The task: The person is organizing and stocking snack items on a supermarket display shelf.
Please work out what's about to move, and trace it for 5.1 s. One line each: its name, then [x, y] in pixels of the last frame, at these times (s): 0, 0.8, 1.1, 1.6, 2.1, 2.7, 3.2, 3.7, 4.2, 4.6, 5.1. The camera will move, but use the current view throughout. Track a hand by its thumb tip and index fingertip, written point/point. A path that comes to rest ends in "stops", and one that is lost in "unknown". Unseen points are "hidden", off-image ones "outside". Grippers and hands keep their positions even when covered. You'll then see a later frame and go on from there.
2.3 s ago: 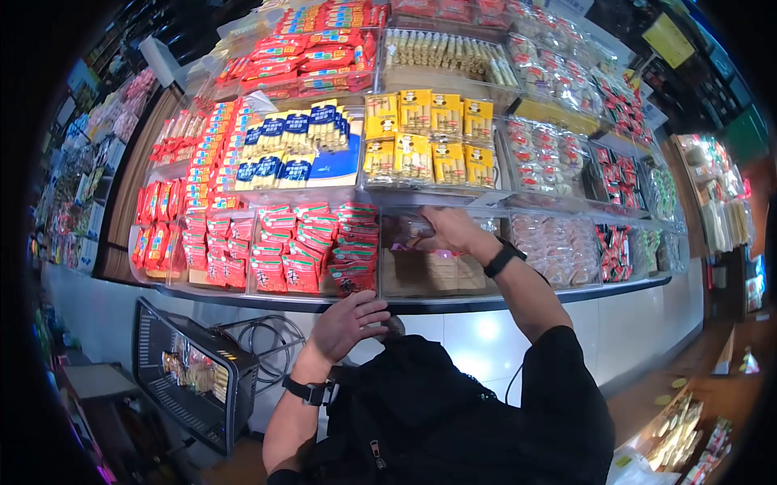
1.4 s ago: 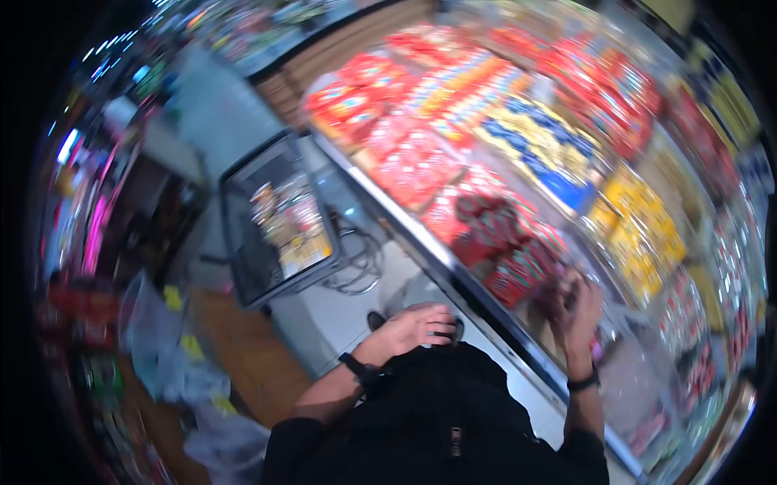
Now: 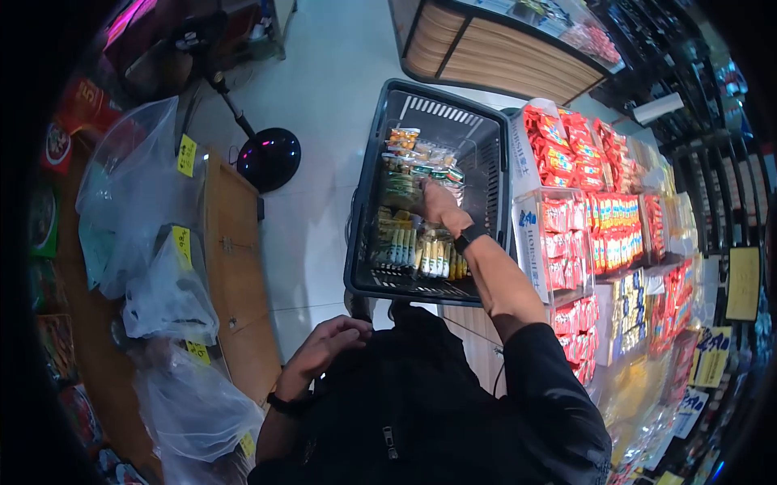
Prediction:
bunch of green-and-white snack roll packets: [396, 245] [396, 245] [404, 257] [415, 239] [403, 247] [335, 271] stops
left hand: [356, 332]/[367, 330] [350, 312]/[361, 313] [345, 313]/[356, 315] [332, 305]/[339, 289] [388, 242]/[401, 222] [306, 270]/[333, 236] stops
right hand: [412, 206]/[420, 183] [385, 249]/[392, 233] [385, 250]/[392, 237] [416, 227]/[410, 208] [396, 233]/[394, 214] [416, 249]/[435, 245] [405, 253]/[418, 233] [415, 255]/[422, 232] [407, 256]/[413, 236] stops

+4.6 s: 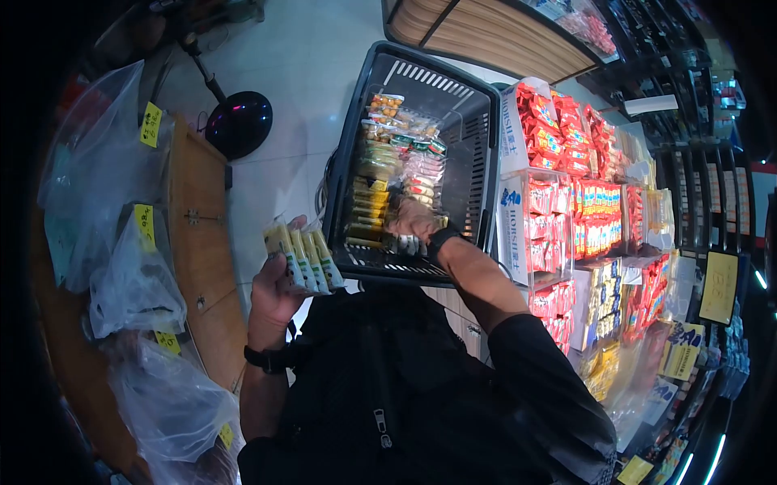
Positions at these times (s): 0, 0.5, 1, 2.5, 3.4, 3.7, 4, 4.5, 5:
bunch of green-and-white snack roll packets: [303, 257] [309, 257] [307, 257] [481, 356] [563, 383] [575, 378] [587, 364] [604, 351] [603, 364]
left hand: [276, 257]/[301, 222] [281, 255]/[307, 219] [288, 258]/[306, 220] [475, 351]/[478, 324] [563, 369]/[558, 361] [572, 366]/[566, 359] [593, 364]/[592, 346] [603, 317]/[602, 328] [606, 319]/[608, 340]
right hand: [385, 227]/[393, 207] [385, 232]/[390, 211] [388, 225]/[394, 208] [481, 367]/[488, 340] [560, 394]/[560, 375] [581, 395]/[575, 373] [579, 378]/[579, 357] [600, 373]/[602, 359] [601, 392]/[600, 379]

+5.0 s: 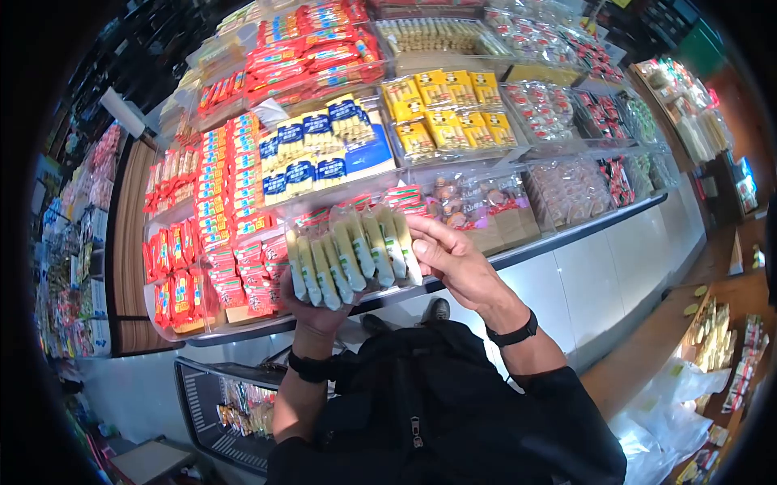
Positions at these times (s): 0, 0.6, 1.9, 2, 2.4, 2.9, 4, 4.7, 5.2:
bunch of green-and-white snack roll packets: [352, 255] [386, 248] [435, 299] [433, 305] [437, 319] [439, 325] [431, 338] [433, 337] [440, 327]
left hand: [279, 269]/[316, 236] [345, 271]/[385, 234] [456, 306]/[401, 265] [448, 311]/[401, 273] [421, 309]/[395, 282] [416, 319]/[402, 285] [435, 362]/[412, 282] [427, 355]/[430, 292] [440, 340]/[437, 290]
right hand: [414, 241]/[398, 218] [477, 280]/[482, 231] [468, 292]/[434, 287] [468, 299]/[435, 290] [467, 310]/[432, 298] [471, 314]/[431, 301] [460, 323]/[421, 309] [465, 325]/[426, 293] [452, 360]/[442, 278]

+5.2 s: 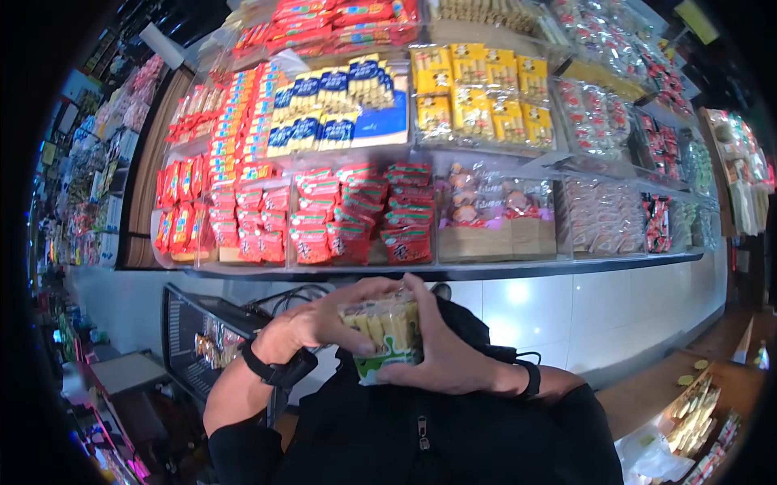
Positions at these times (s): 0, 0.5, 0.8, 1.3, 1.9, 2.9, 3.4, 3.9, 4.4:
bunch of green-and-white snack roll packets: [384, 336] [374, 333] [373, 331] [367, 334] [360, 351] [358, 335] [351, 324] [343, 308] [349, 279]
left hand: [372, 354]/[401, 291] [370, 321]/[391, 292] [358, 296]/[382, 278] [320, 288]/[350, 279] [319, 303]/[351, 298] [326, 325]/[347, 292] [303, 315]/[329, 281] [317, 324]/[308, 272] [348, 314]/[294, 248]
right hand: [382, 376]/[407, 282] [385, 371]/[390, 285] [389, 367]/[379, 274] [401, 357]/[332, 289] [385, 365]/[340, 328] [391, 364]/[392, 310] [384, 342]/[384, 287] [382, 330]/[382, 301] [406, 297]/[402, 256]

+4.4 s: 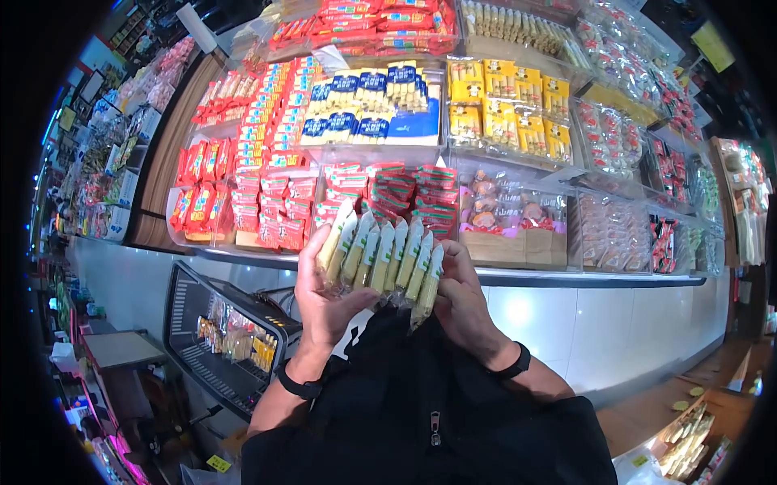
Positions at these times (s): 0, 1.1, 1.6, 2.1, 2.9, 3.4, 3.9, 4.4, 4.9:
bunch of green-and-white snack roll packets: [381, 261] [522, 164] [540, 35] [525, 18] [518, 33] stops
left hand: [379, 293]/[329, 227] [493, 204]/[485, 119] [516, 61]/[497, 3] [523, 34]/outside [513, 38]/[488, 5] [510, 38]/[496, 7] [491, 42]/[496, 20] [491, 35]/[493, 17] [497, 33]/[500, 16]
right hand: [432, 284]/[432, 245] [548, 191]/[547, 162] [571, 46]/[573, 34] [548, 17]/[546, 16] [528, 18]/[539, 25] [522, 20]/[531, 29] [537, 30]/[548, 35] [531, 29]/[537, 36] [529, 30]/[542, 35]

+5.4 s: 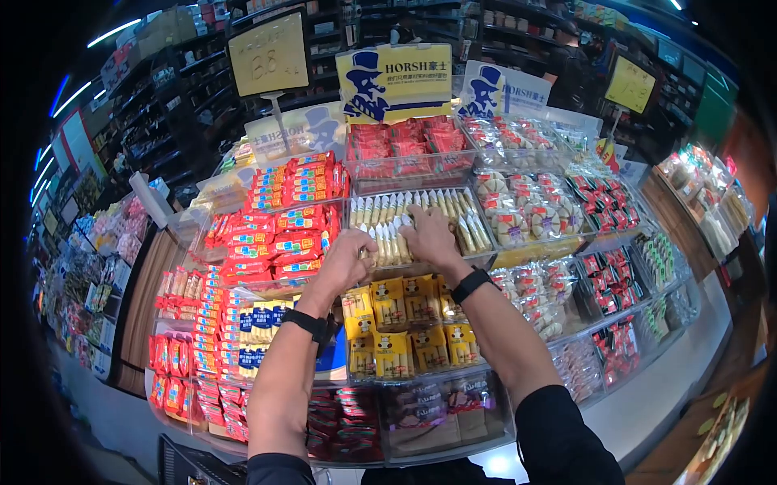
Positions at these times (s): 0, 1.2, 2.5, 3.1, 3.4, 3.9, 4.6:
bunch of green-and-white snack roll packets: [388, 244] [396, 243] [411, 242] [411, 244] [410, 243] [397, 244] [398, 243]
left hand: [370, 262]/[370, 250] [407, 259]/[402, 233] [407, 227]/[401, 227] [409, 225]/[399, 226] [408, 225]/[396, 224] [364, 252]/[363, 229] [371, 258]/[364, 235]
right hand: [403, 229]/[412, 210] [405, 228]/[413, 227] [425, 253]/[433, 237] [423, 248]/[436, 238] [422, 248]/[434, 241] [420, 244]/[431, 241] [424, 247]/[434, 230]

